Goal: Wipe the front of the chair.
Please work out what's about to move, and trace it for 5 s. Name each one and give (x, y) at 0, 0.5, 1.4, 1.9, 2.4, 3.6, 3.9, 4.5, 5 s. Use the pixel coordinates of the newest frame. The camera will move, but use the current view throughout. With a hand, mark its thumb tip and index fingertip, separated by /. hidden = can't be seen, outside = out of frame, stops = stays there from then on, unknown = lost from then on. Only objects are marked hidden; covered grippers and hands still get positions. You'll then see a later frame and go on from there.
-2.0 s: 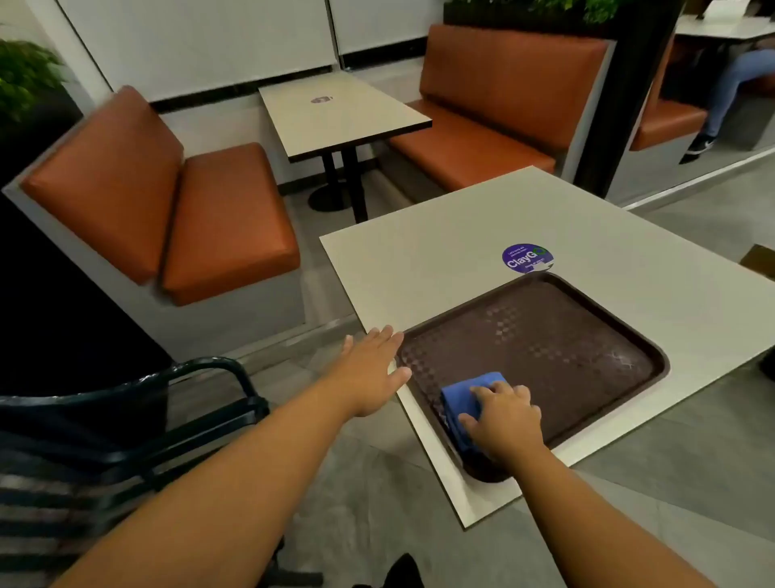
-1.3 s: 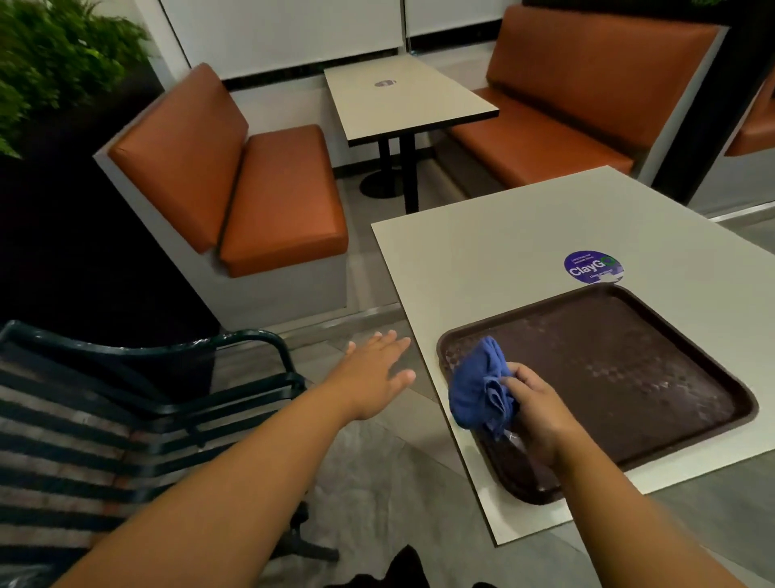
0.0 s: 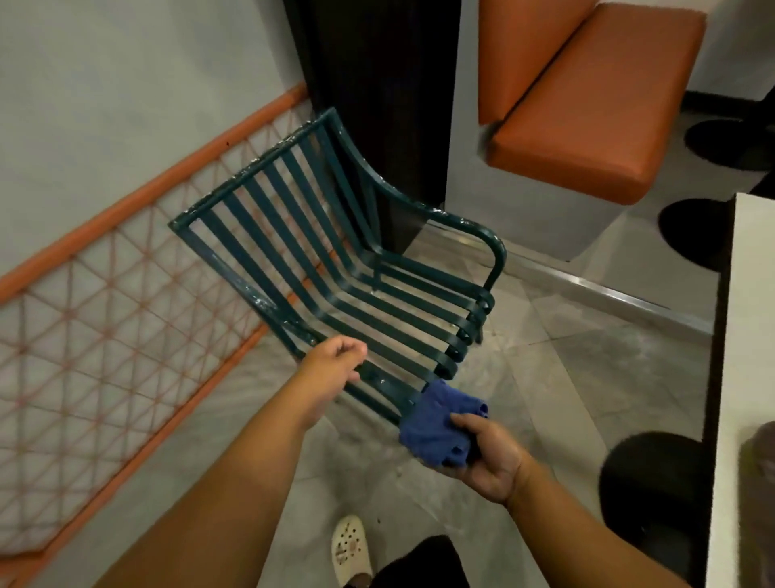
blue cloth: (441, 424) (429, 438) (398, 396) (406, 422) (406, 405) (386, 376) (382, 379) (375, 371) (357, 360)
left hand: (362, 347)/(369, 350) (343, 363)/(345, 352) (356, 377)/(345, 371) (367, 382)/(362, 382) (368, 381)/(365, 381) (344, 378)/(348, 378) (323, 364)/(319, 347) (325, 385)/(320, 348) (322, 381)/(316, 347)
right hand: (448, 423)/(437, 416) (426, 442)/(427, 437) (385, 399)/(407, 381) (418, 417)/(408, 413) (407, 406)/(415, 388) (378, 401)/(376, 367) (371, 407)/(379, 370) (371, 392)/(373, 361) (354, 375)/(352, 343)

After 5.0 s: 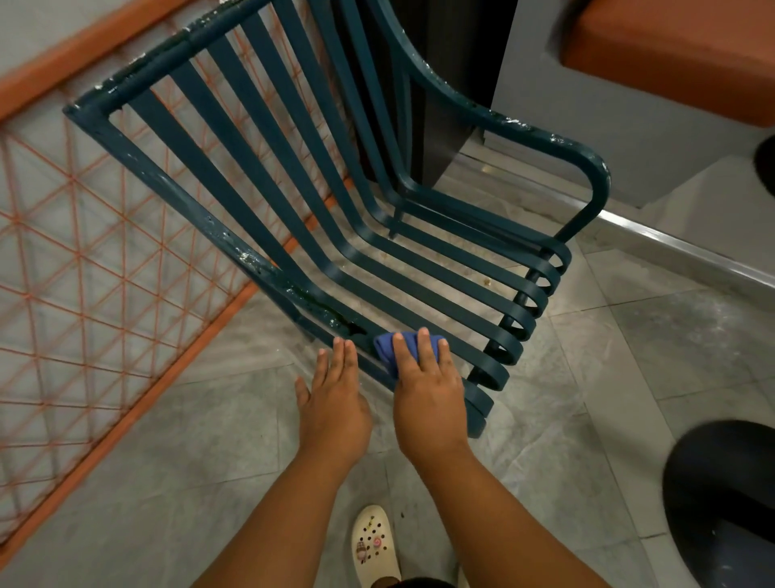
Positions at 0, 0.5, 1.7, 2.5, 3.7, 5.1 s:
blue cloth: (408, 354) (380, 339) (355, 329) (360, 334) (369, 335) (331, 314)
left hand: (353, 383)/(341, 332) (331, 378)/(318, 330) (308, 365)/(296, 317) (315, 366)/(300, 318) (326, 375)/(318, 326) (283, 341)/(266, 288)
right hand: (403, 377)/(401, 328) (382, 376)/(361, 329) (359, 370)/(332, 326) (363, 384)/(328, 343) (368, 374)/(339, 341) (341, 345)/(323, 300)

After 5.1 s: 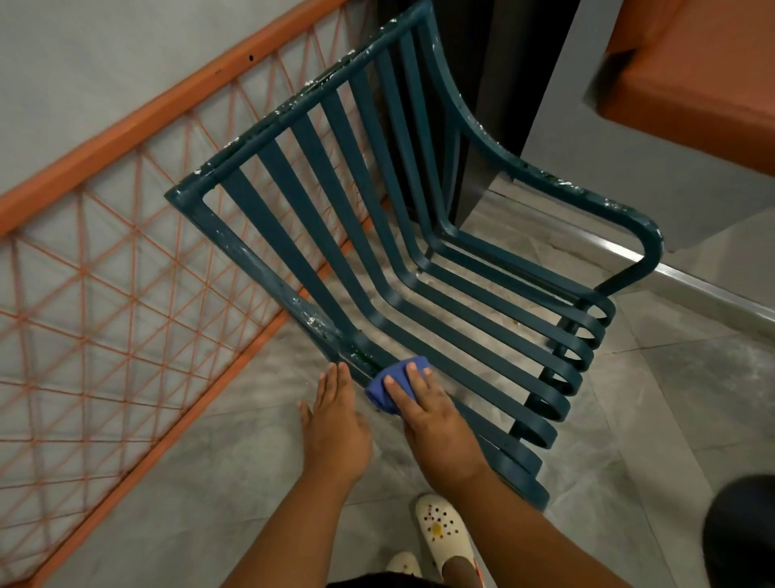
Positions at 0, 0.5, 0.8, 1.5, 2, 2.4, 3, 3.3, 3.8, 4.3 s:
blue cloth: (398, 384) (385, 379) (363, 361) (384, 377) (350, 353) (356, 349) (362, 355) (310, 315) (316, 318) (322, 326)
left hand: (348, 409)/(334, 355) (327, 388)/(312, 337) (327, 378)/(315, 328) (278, 327)/(257, 280) (272, 316)/(253, 273) (271, 314)/(252, 273) (271, 314)/(254, 274) (263, 308)/(249, 269) (268, 309)/(252, 271) (270, 311)/(240, 265)
right hand: (407, 415)/(392, 371) (402, 416)/(371, 375) (380, 404)/(344, 362) (399, 410)/(374, 368) (364, 392)/(336, 350) (366, 377)/(345, 338) (372, 375)/(357, 342) (308, 345)/(292, 306) (324, 357)/(295, 318) (334, 358)/(304, 318)

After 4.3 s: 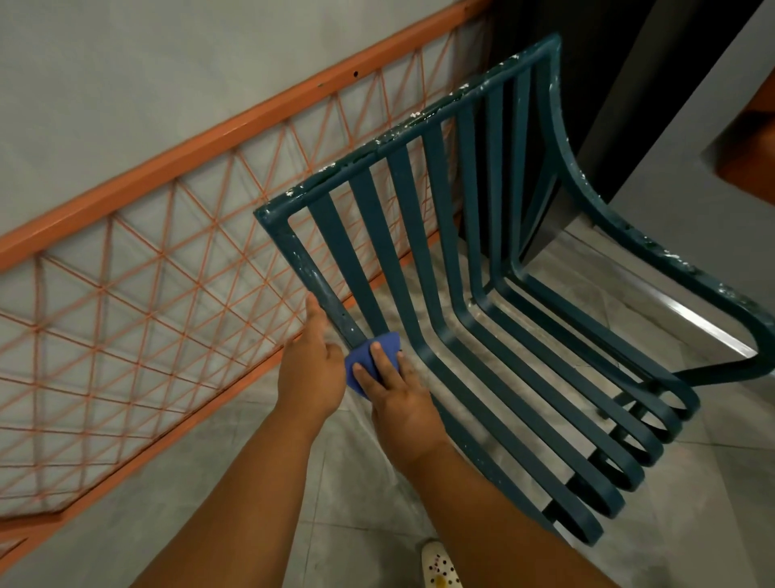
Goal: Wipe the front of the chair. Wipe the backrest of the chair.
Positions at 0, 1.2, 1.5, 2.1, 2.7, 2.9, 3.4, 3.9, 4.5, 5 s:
blue cloth: (374, 365) (394, 399) (401, 373) (349, 344) (322, 306) (309, 279) (305, 269) (320, 298) (302, 268) (262, 208)
left hand: (327, 341)/(308, 289) (334, 344)/(308, 292) (325, 339)/(299, 286) (286, 288)/(263, 227) (265, 238)/(259, 198) (255, 237)/(259, 200) (246, 230)/(258, 200) (244, 227)/(258, 198) (249, 226)/(260, 199) (218, 215)/(237, 199)
right hand: (380, 400)/(358, 354) (418, 435)/(382, 391) (409, 389)/(403, 350) (356, 352)/(349, 333) (334, 316)/(327, 294) (316, 303)/(310, 271) (312, 292)/(306, 261) (330, 325)/(321, 290) (314, 283)/(302, 258) (248, 254)/(249, 208)

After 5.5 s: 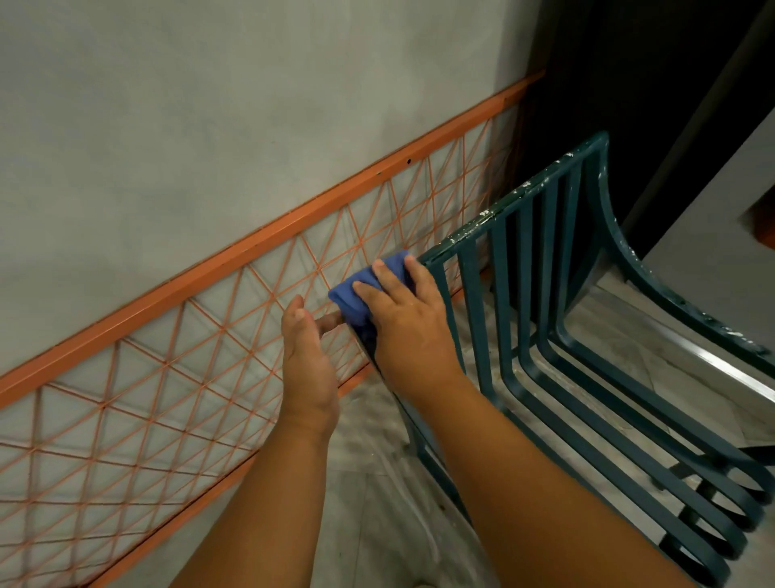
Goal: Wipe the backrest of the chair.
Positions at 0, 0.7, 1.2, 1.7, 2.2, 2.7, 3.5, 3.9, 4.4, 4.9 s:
blue cloth: (369, 289) (380, 278) (375, 280) (387, 277) (417, 252) (424, 246) (442, 235) (470, 215) (446, 236) (439, 243)
left hand: (300, 310)/(302, 292) (353, 322)/(302, 288) (351, 327)/(305, 282) (363, 314)/(329, 264) (365, 312)/(356, 287) (363, 304)/(363, 293) (407, 270)/(380, 233) (416, 266)/(398, 238) stops
right hand: (371, 324)/(365, 284) (387, 297)/(369, 259) (381, 309)/(357, 269) (394, 319)/(359, 278) (425, 284)/(394, 247) (422, 276)/(403, 233) (430, 271)/(413, 231) (466, 248)/(446, 205) (430, 278)/(407, 236) (446, 292)/(415, 253)

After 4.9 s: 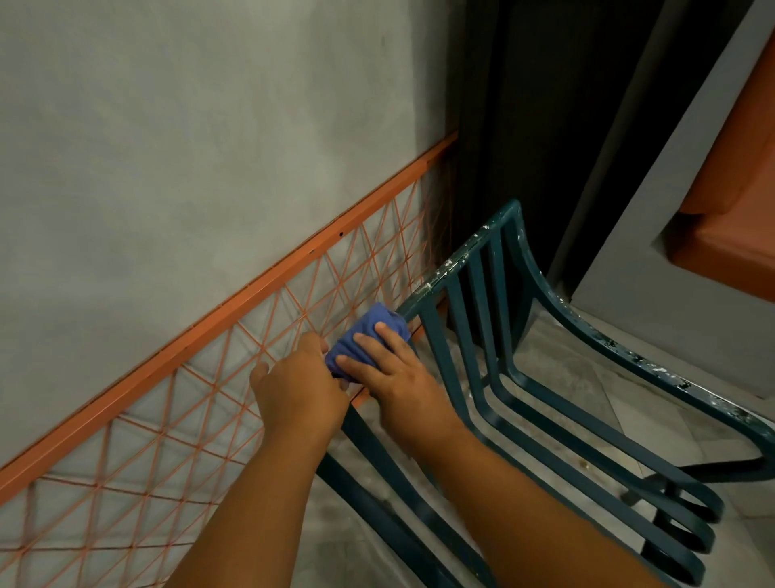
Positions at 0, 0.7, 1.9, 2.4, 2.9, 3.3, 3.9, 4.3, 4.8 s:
blue cloth: (367, 341) (409, 313) (420, 285) (410, 300) (427, 277) (439, 259) (417, 292) (409, 299) (446, 257)
left hand: (346, 366)/(325, 345) (359, 365)/(339, 335) (378, 325)/(378, 324) (379, 320)/(379, 326) (374, 331)/(380, 328) (377, 334)/(379, 325) (378, 334)/(372, 328) (379, 322)/(374, 325) (375, 339)/(370, 331)
right hand: (381, 389)/(343, 356) (421, 319)/(415, 284) (419, 313)/(402, 282) (420, 331)/(399, 301) (426, 294)/(414, 270) (430, 271)/(424, 257) (426, 318)/(406, 294) (399, 336)/(384, 307) (446, 280)/(430, 251)

